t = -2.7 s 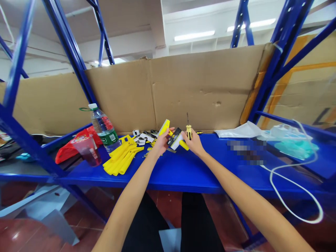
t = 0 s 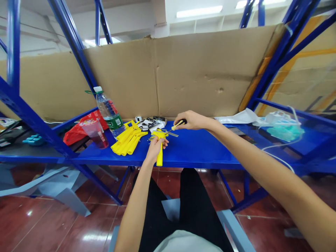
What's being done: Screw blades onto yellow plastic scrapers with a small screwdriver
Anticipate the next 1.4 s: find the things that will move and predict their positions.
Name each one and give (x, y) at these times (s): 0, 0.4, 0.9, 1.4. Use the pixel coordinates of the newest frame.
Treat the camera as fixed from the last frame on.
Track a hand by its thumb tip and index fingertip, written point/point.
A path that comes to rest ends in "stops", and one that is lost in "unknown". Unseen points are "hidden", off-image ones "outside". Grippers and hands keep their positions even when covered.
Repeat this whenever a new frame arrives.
right hand: (175, 128)/(175, 127) (172, 123)/(176, 120) (172, 119)/(176, 119) (171, 123)/(174, 122)

